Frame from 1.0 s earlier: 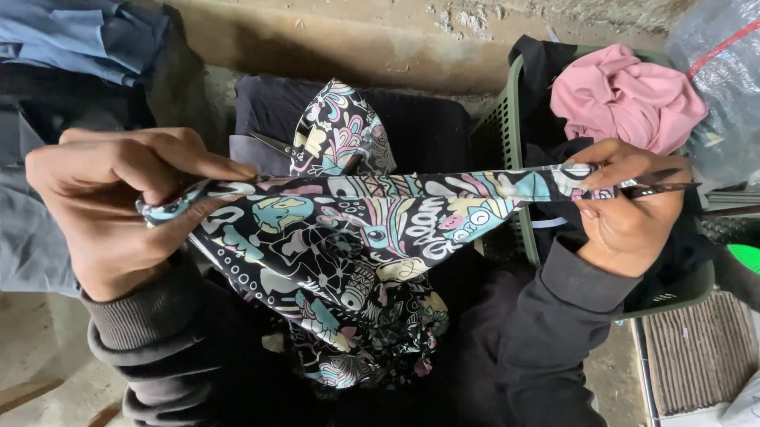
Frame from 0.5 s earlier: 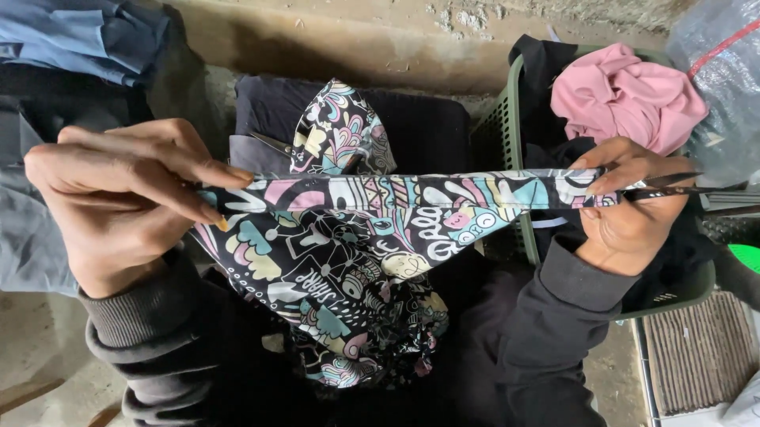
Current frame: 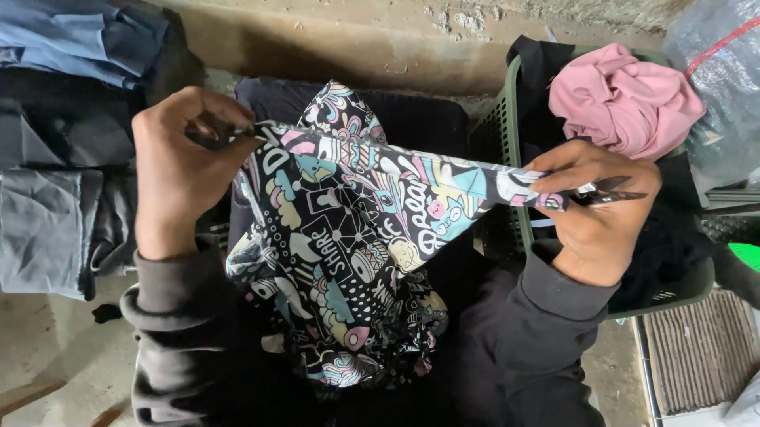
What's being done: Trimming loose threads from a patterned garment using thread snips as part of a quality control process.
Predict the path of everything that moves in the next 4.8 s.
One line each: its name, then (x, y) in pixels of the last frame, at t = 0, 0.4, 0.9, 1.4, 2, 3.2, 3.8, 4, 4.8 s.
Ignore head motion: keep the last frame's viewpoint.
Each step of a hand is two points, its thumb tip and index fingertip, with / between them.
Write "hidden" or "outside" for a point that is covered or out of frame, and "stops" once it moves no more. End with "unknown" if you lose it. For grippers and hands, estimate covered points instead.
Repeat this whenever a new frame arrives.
colorful patterned black garment: (350, 235) (345, 239) (338, 232) (337, 234) (326, 233) stops
metal thread snips: (603, 192) (520, 209) (543, 257) (555, 251) (500, 235) (499, 225) (449, 237) stops
left hand: (254, 137)/(246, 122) (368, 193)/(391, 243) (386, 167)/(388, 160) (375, 175)/(356, 142) (421, 222)/(410, 241) (410, 225)/(405, 237) (423, 256)/(398, 271) (426, 261)/(413, 257) (425, 261)/(412, 260)
right hand: (528, 189)/(539, 183) (459, 191)/(458, 197) (480, 242)/(476, 240) (479, 267)/(479, 232) (438, 225)/(438, 220) (440, 211)/(440, 213) (456, 249)/(450, 215) (453, 245)/(446, 217) (454, 250)/(451, 222)

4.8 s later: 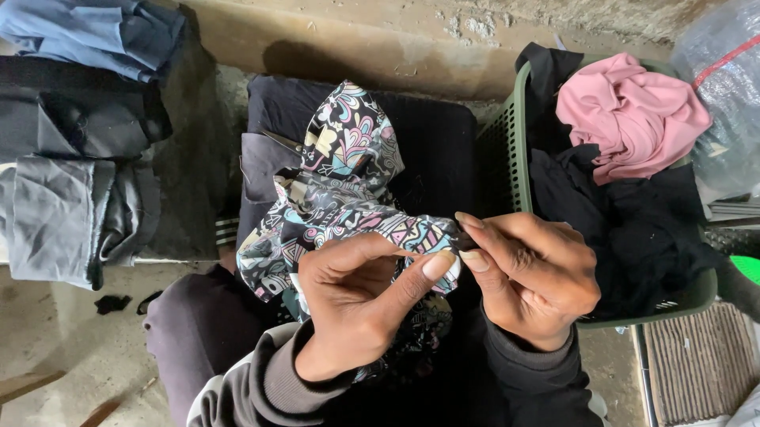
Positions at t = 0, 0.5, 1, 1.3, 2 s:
colorful patterned black garment: (344, 228) (342, 225) (346, 232) (360, 238) (368, 234)
metal thread snips: (464, 238) (486, 232) (498, 244) (479, 241) (528, 163)
left hand: (444, 259)/(431, 257) (441, 259)/(429, 257) (410, 234)/(394, 221) (380, 202)/(367, 176) (412, 212)/(363, 247)
right hand: (472, 248)/(469, 221) (490, 234)/(491, 205) (443, 271)/(449, 255) (425, 255)/(444, 253) (486, 155)/(488, 167)

